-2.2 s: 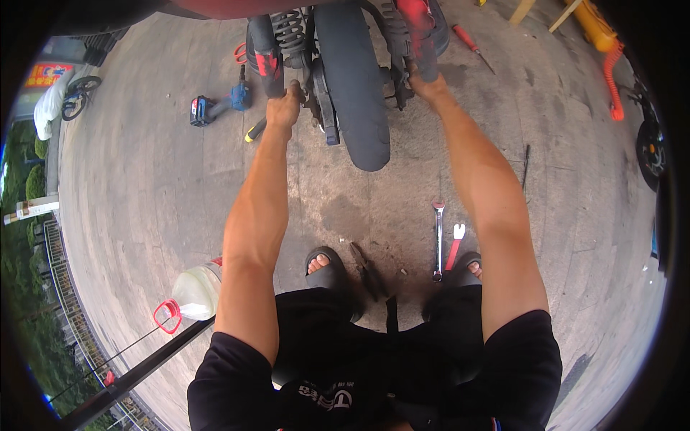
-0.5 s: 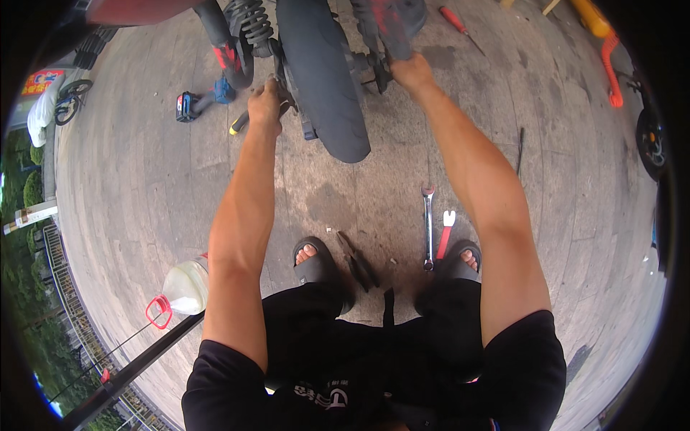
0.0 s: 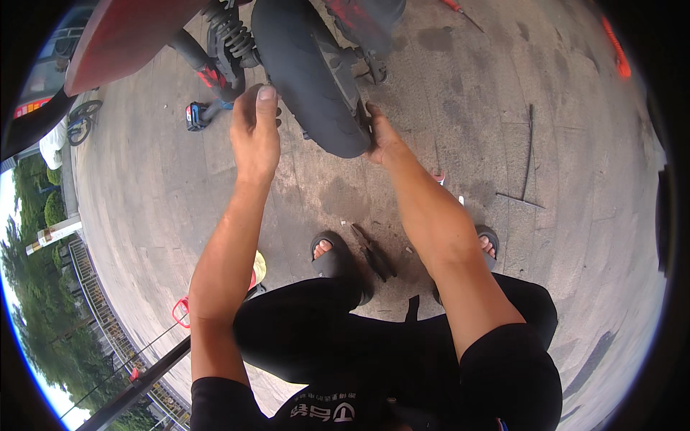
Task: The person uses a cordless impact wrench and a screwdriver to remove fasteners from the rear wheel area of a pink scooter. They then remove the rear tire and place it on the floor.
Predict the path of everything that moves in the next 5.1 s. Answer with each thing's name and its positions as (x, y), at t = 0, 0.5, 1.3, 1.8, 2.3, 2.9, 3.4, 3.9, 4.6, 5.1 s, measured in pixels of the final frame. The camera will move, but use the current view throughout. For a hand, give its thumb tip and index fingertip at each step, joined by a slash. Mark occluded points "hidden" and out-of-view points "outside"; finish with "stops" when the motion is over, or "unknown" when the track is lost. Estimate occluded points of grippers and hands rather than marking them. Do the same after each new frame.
black scooter wheel with hub motor: (315, 78) (309, 80) (310, 84) (323, 83) (320, 87) (355, 60) (366, 58) (366, 62) (337, 58) (340, 70)
left hand: (269, 86)/(261, 85) (305, 32)/(282, 32) (296, 31)/(277, 35) (291, 33)/(279, 36) (283, 36)/(278, 41) (299, 104)/(302, 106) (299, 96)/(292, 83) (295, 101)/(287, 90) (349, 57)/(294, 62) (351, 59)/(304, 60)
right hand: (368, 102)/(348, 115) (357, 110)/(340, 116) (358, 116)/(342, 122) (403, 66)/(407, 72) (374, 50)/(376, 48) (387, 86)/(382, 98) (371, 94)/(358, 103) (375, 97)/(362, 106) (354, 85)/(344, 94) (365, 92)/(358, 101)

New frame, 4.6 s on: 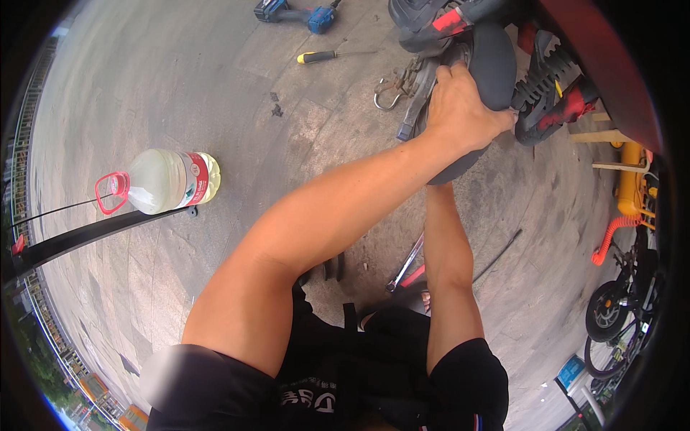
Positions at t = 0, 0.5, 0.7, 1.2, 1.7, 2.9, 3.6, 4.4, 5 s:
black scooter wheel with hub motor: (469, 97) (477, 113) (482, 119) (482, 124) (483, 125) (433, 96) (389, 72) (392, 71) (413, 83)
left hand: (509, 126)/(462, 74) (514, 131)/(472, 84) (498, 142)/(457, 89) (511, 145)/(478, 91) (518, 143)/(482, 90) (491, 102)/(467, 76) (477, 68)/(454, 49) (482, 56)/(462, 40) (459, 16)/(442, 8)
right hand: (439, 115)/(419, 111) (440, 126)/(423, 125) (444, 134)/(428, 133) (452, 152)/(437, 149) (455, 187)/(440, 184) (457, 139)/(447, 143) (419, 130)/(400, 127) (415, 128)/(395, 128) (463, 135)/(449, 137)

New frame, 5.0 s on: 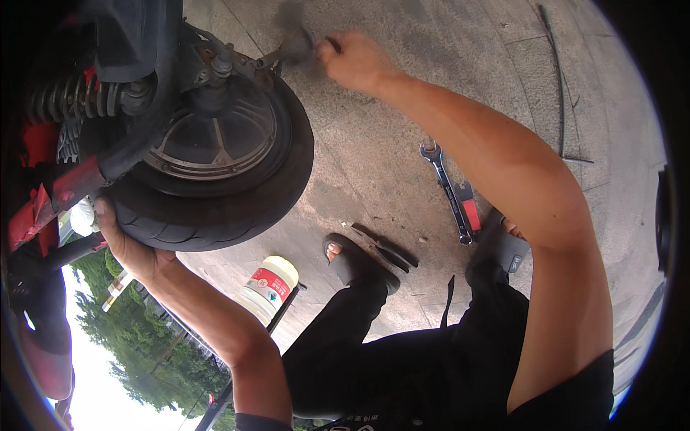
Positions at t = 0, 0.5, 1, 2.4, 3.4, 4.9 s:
black scooter wheel with hub motor: (205, 145) (206, 147) (218, 157) (218, 157) (218, 157) (209, 144)
red-handled scissors: hidden hidden hidden (173, 79) (287, 221) (279, 30)
left hand: (98, 206)/(108, 174) (105, 215)/(124, 184) (179, 260)/(193, 223) (223, 157)/(216, 161) (205, 170)/(203, 173) (146, 232)/(134, 200)
right hand: (307, 52)/(317, 63) (232, 20)/(243, 21) (408, 126)/(408, 115) (176, 89)/(174, 80) (286, 239)/(280, 225) (243, 17)/(274, 46)

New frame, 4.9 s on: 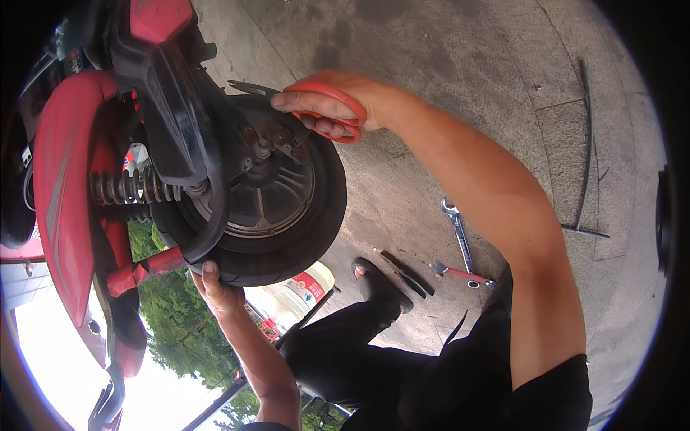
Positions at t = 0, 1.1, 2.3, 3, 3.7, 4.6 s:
black scooter wheel with hub motor: (257, 192) (256, 193) (255, 191) (256, 190) (255, 191) (270, 178)
red-handled scissors: (307, 106) (252, 82) (421, 18) stops
left hand: (208, 266)/(195, 232) (208, 275)/(198, 242) (212, 274)/(199, 241) (213, 277)/(202, 243) (214, 269)/(200, 234) (210, 233)/(204, 209)
right hand: (270, 105)/(304, 122) (209, 79)/(245, 102) (252, 78)/(260, 70) (203, 71)/(205, 66) (301, 52)/(308, 52) (328, 152)/(341, 156)

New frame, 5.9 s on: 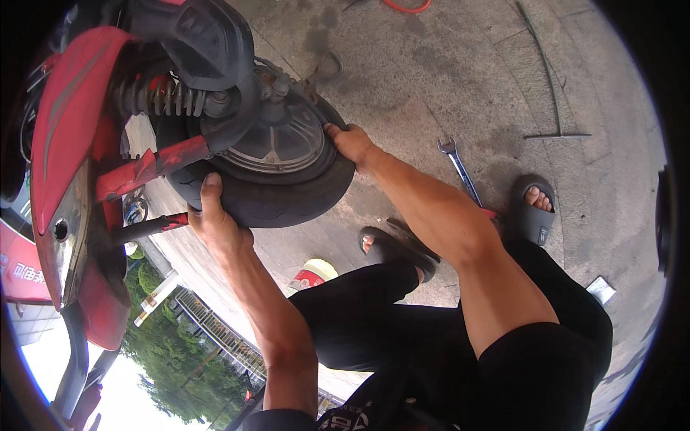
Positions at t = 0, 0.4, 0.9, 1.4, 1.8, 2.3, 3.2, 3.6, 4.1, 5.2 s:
black scooter wheel with hub motor: (264, 145) (264, 149) (307, 167) (374, 170) (394, 149) (384, 121) (410, 102) (393, 64) (394, 42) (303, 5)
left hand: (210, 175)/(206, 165) (213, 178)/(206, 165) (263, 191)/(253, 172) (270, 197)/(295, 174) (291, 189)/(330, 170) (283, 153)/(321, 143) (316, 141)/(361, 165) (317, 147)/(355, 137) (354, 149)/(394, 207) (336, 31)/(263, 87)
right hand: (327, 123)/(338, 135) (326, 127)/(335, 136) (379, 149)/(386, 159) (448, 122)/(458, 106) (477, 73)/(475, 63) (456, 158)/(391, 99) unknown

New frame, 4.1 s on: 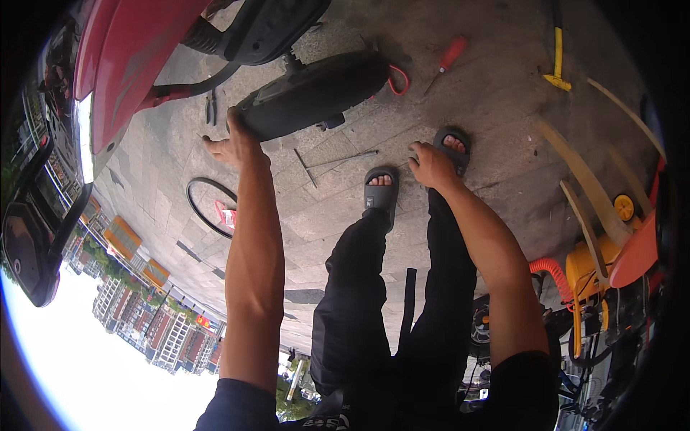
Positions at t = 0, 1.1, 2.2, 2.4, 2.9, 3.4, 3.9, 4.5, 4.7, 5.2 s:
black scooter wheel with hub motor: (310, 95) (311, 73) (302, 88) (296, 98) (291, 128) (301, 123) (294, 121) (320, 115) (303, 109) (327, 103)
left hand: (230, 114)/(216, 130) (278, 110)/(240, 76) (273, 118)/(246, 90) (269, 130)/(243, 101) (273, 165)/(256, 132) (281, 178)/(268, 147) (306, 169)/(281, 125) (272, 146)/(261, 118) (252, 154)/(241, 125) (304, 149)/(296, 114)
right hand: (410, 161)/(413, 148) (501, 54)/(504, 52) (365, 77)/(338, 43) (357, 89)/(330, 59) (335, 144)/(303, 112) (374, 64)/(370, 54) (364, 144)/(328, 115) (408, 108)/(380, 73) (389, 81)/(368, 50) (411, 88)/(409, 57)

